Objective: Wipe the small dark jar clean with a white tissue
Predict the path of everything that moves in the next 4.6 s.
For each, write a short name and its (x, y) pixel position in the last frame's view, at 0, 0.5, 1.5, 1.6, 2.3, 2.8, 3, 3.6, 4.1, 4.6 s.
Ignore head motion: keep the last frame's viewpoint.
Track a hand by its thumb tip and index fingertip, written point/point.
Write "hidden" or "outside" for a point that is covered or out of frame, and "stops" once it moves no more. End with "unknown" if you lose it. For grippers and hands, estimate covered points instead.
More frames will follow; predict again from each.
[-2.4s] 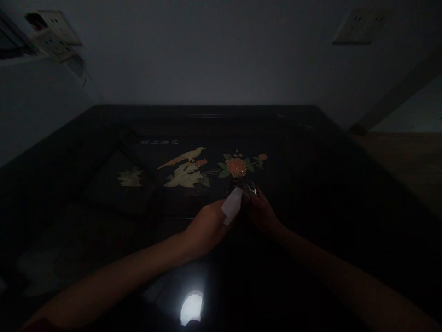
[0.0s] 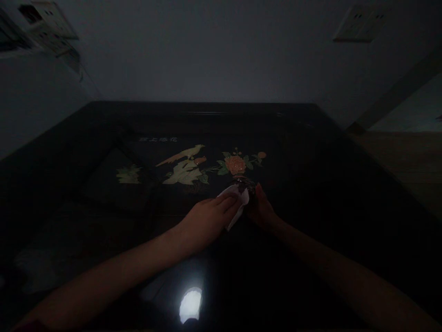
white tissue: (237, 203) (242, 211) (241, 205) (242, 209) (232, 207) (237, 210) (238, 211) (237, 210) (236, 202) (238, 205)
left hand: (227, 217)/(241, 206) (238, 236)/(251, 225) (234, 226)/(252, 213) (238, 234)/(259, 221) (226, 211)/(242, 208) (228, 219)/(242, 214) (229, 222)/(242, 219) (229, 220)/(241, 213) (226, 213)/(241, 202) (233, 216)/(243, 204)

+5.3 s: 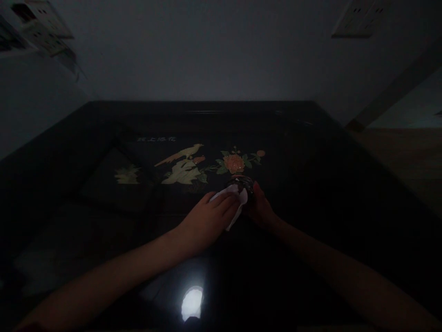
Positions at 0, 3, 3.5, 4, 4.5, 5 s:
white tissue: (235, 202) (239, 201) (232, 193) (243, 208) (239, 198) (244, 199)
left hand: (228, 215)/(241, 203) (230, 219)/(244, 206) (230, 206)/(242, 202) (234, 225)/(246, 214) (234, 210)/(242, 199) (240, 214)/(245, 208)

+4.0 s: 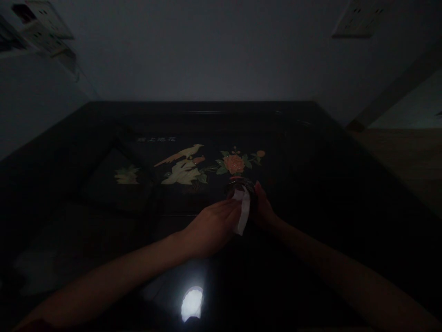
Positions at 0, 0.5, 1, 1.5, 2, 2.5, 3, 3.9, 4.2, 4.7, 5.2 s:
white tissue: (243, 208) (239, 199) (244, 200) (249, 194) (250, 190) (251, 190) (246, 191) (250, 192) (244, 190) (250, 191) (244, 191)
left hand: (234, 226)/(247, 214) (234, 211)/(243, 199) (240, 215)/(245, 208) (247, 212)/(252, 202) (242, 200)/(245, 198) (250, 209)/(253, 205) (241, 201)/(246, 191) (243, 205)/(252, 193) (238, 206)/(246, 199) (246, 211)/(254, 202) (237, 205)/(242, 201)
right hand: (254, 180)/(233, 181) (251, 178)/(230, 183) (255, 177)/(233, 184) (258, 175)/(237, 185) (258, 173)/(240, 183) (260, 173)/(241, 182) (255, 176)/(236, 185) stops

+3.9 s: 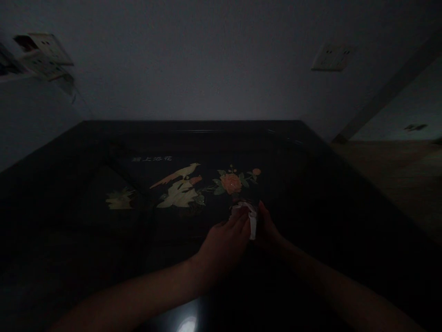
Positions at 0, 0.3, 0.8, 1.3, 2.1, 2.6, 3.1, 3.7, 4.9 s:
left hand: (243, 233)/(251, 219) (238, 234)/(245, 225) (247, 239)/(253, 229) (237, 234)/(241, 228) (239, 230)/(246, 217) (244, 240)/(246, 236) (253, 242)/(250, 225) (238, 235)/(244, 234) (245, 237)/(244, 238)

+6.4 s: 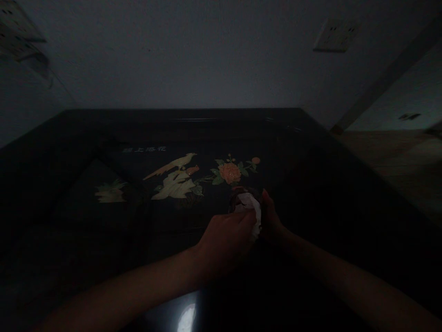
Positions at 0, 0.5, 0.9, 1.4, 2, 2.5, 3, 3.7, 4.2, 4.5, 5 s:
small dark glass jar: (245, 198) (244, 198) (241, 200) (241, 198) (242, 198) (245, 198) (245, 200) (246, 196) (254, 198) (264, 193) (262, 188)
white tissue: (251, 209) (247, 203) (243, 205) (245, 207) (243, 204) (250, 204) (248, 202) (250, 205) (222, 180) (232, 200) (245, 242)
left hand: (246, 231)/(252, 226) (241, 221)/(248, 204) (236, 224)/(240, 224) (241, 223)/(246, 206) (236, 222)/(242, 219) (259, 232)/(256, 216) (255, 226)/(255, 217) (236, 222)/(243, 218) (210, 193)/(219, 189) (228, 217)/(239, 209) (239, 204)/(245, 196)
right hand: (260, 187)/(236, 193) (257, 189)/(235, 198) (254, 190)/(231, 200) (256, 190)/(232, 193) (255, 190)/(232, 197) (258, 185)/(236, 192) (259, 188)/(237, 197) (260, 189)/(234, 196) (271, 184)/(244, 188) (288, 180)/(253, 182) (284, 180)/(256, 170)

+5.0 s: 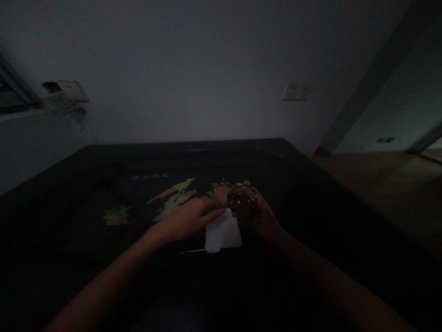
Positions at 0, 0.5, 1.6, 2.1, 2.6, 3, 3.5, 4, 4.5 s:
small dark glass jar: (243, 202) (228, 220) (193, 217) (194, 220) (198, 217) (218, 215) (215, 213) (210, 210) (209, 212)
white tissue: (223, 232) (223, 232) (220, 229) (219, 226) (238, 200) (226, 207) (221, 203) (220, 203) (210, 207)
left hand: (224, 214)/(231, 209) (229, 224)/(232, 213) (184, 217)/(199, 208) (185, 219)/(200, 210) (193, 219)/(203, 210) (209, 209)/(220, 206) (205, 211)/(217, 208) stops
right hand: (257, 194)/(239, 188) (233, 214)/(223, 212) (224, 236)/(218, 220) (223, 243)/(213, 218) (241, 197)/(234, 191) (228, 209)/(217, 197) (244, 206)/(221, 201) (221, 190)/(218, 198) (215, 200)/(207, 195)

